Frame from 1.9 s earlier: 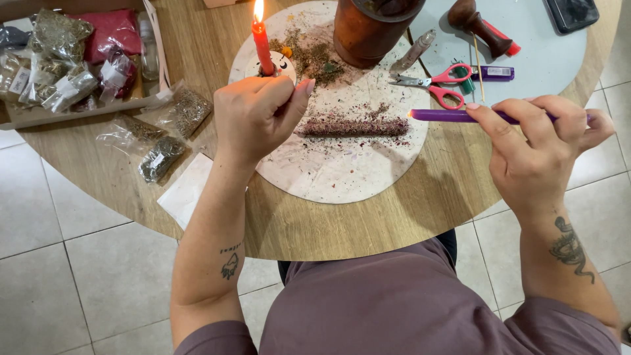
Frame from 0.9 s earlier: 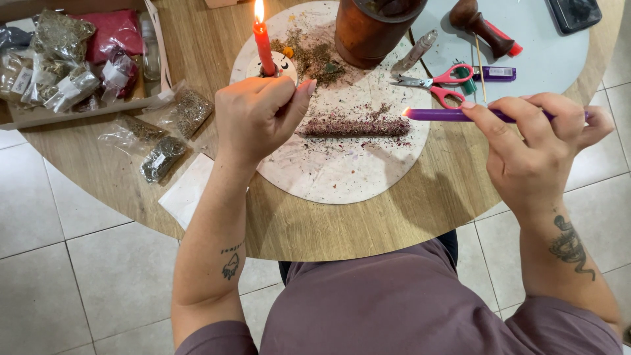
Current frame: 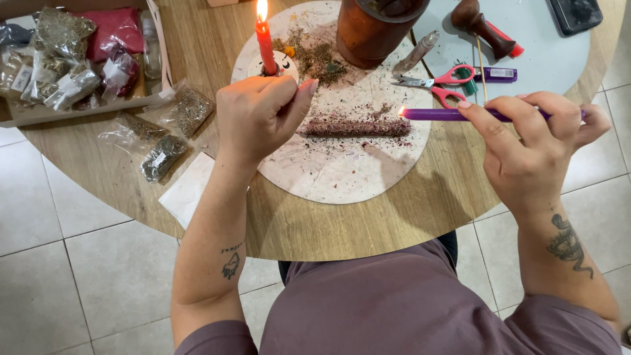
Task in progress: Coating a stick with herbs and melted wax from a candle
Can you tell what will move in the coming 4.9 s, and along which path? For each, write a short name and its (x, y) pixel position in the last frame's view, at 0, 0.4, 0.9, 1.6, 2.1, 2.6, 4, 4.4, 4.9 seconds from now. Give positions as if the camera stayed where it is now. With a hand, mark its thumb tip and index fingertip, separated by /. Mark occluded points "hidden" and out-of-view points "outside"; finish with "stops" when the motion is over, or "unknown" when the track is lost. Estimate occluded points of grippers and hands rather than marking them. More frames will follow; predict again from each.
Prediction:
purple taper candle: (492, 114) (490, 114) (487, 114) (483, 114) (481, 114) (480, 113) (471, 109) (467, 108) (463, 107)
right hand: (516, 118)/(463, 104) (512, 112)/(458, 104) (500, 107)/(455, 103) (493, 106)/(451, 103) (491, 107)/(450, 104) (485, 105)/(448, 103) (473, 96)/(440, 101) (465, 97)/(436, 103) (466, 97)/(432, 102)

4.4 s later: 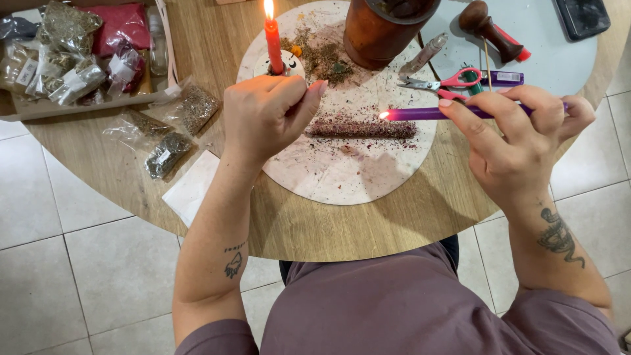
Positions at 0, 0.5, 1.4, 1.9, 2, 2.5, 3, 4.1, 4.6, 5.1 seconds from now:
purple taper candle: (476, 111) (473, 111) (470, 107) (465, 106) (464, 106) (463, 105) (460, 105) (453, 103) stops
left hand: (317, 82)/(283, 115) (317, 83)/(284, 116) (308, 138)/(301, 117) (305, 139)/(298, 127) stops
right hand: (475, 100)/(445, 105) (476, 100)/(441, 105) (467, 95)/(435, 101) (458, 95)/(431, 102) (459, 95)/(430, 102) (453, 92)/(429, 100) (452, 94)/(426, 101) (447, 91)/(416, 100) (444, 88)/(418, 97) (450, 90)/(412, 96)

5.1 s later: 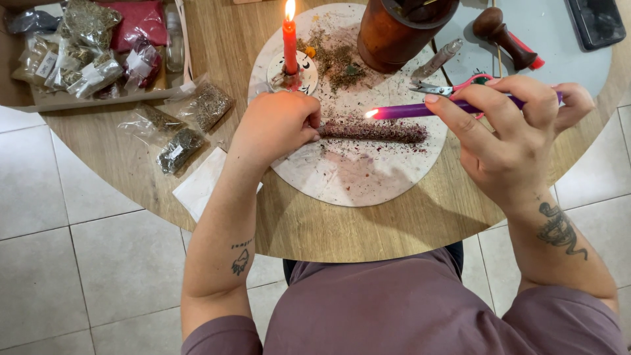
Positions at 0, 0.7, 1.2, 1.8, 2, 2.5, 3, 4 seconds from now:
purple taper candle: (467, 106) (462, 103) (460, 103) (457, 102) (457, 102) (453, 100) (450, 99) (445, 99)
right hand: (468, 95)/(429, 99) (463, 90)/(424, 97) (469, 92)/(423, 95) (463, 92)/(418, 96) (462, 91)/(416, 93) (451, 87)/(413, 94) (451, 85)/(409, 93) (449, 87)/(405, 91)

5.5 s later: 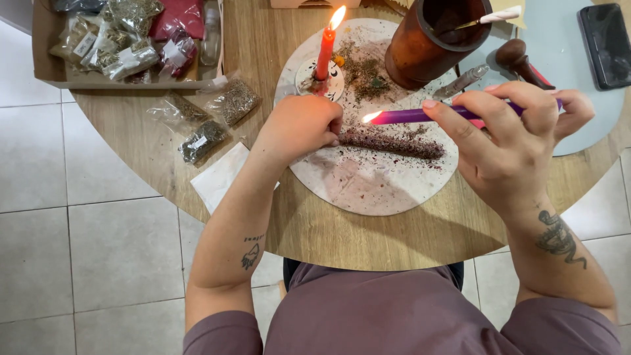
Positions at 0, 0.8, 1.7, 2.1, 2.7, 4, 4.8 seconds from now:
purple taper candle: (465, 111) (460, 108) (458, 107) (455, 105) (458, 107) (529, 124) (564, 140)
right hand: (473, 99)/(427, 104) (472, 97)/(422, 99) (462, 97)/(419, 99) (462, 95)/(416, 98) (462, 96)/(420, 99) (533, 110)/(489, 109) (577, 137)/(526, 125)

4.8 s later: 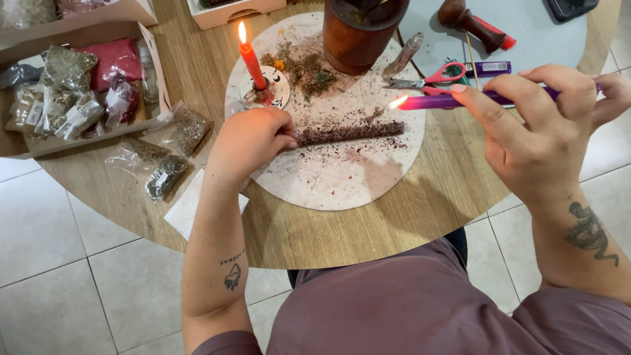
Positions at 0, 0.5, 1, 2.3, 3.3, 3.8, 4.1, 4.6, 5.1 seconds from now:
purple taper candle: (499, 97) (513, 98) (528, 104) (530, 101) (456, 106) (453, 118) (466, 182) (451, 108) (458, 112)
right hand: (511, 90)/(459, 90) (516, 87)/(472, 89) (528, 92)/(490, 91) (542, 91)/(500, 88) (463, 110)/(460, 98) (454, 121)/(453, 112) (471, 188)/(455, 174) (454, 111)/(461, 93) (408, 130)/(410, 119)

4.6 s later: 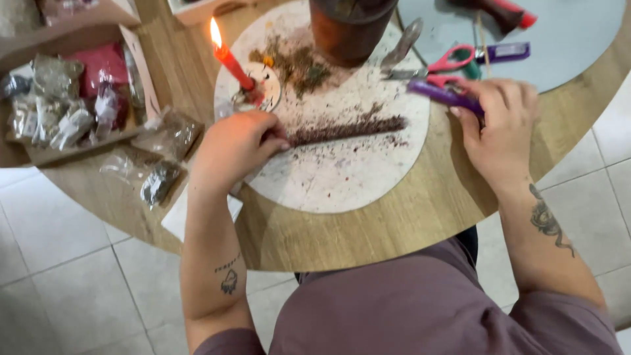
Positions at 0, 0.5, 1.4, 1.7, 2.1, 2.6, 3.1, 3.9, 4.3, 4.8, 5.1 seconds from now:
herb-coated candle stick: (339, 132) (337, 134) (341, 137) (342, 144) (342, 148) (338, 147) (339, 144) (339, 142) (339, 141) (340, 149) (339, 146)
left hand: (287, 145)/(278, 143) (283, 149)/(277, 143) (285, 154)/(278, 146) (284, 163)/(280, 151) (342, 199)/(317, 128) (367, 203)/(333, 137) (369, 205)/(334, 140) (373, 196)/(333, 132) (370, 192)/(333, 128) (371, 208)/(335, 143) (372, 200)/(334, 136)
right hand: (457, 104)/(466, 84) (407, 125)/(408, 114) (405, 132)/(407, 120) (407, 137)/(407, 125) (384, 167)/(385, 134) (358, 180)/(368, 134) (360, 182)/(367, 134) (359, 177)/(364, 127) (360, 175)/(365, 125) (362, 192)/(367, 141) (359, 185)/(364, 133)

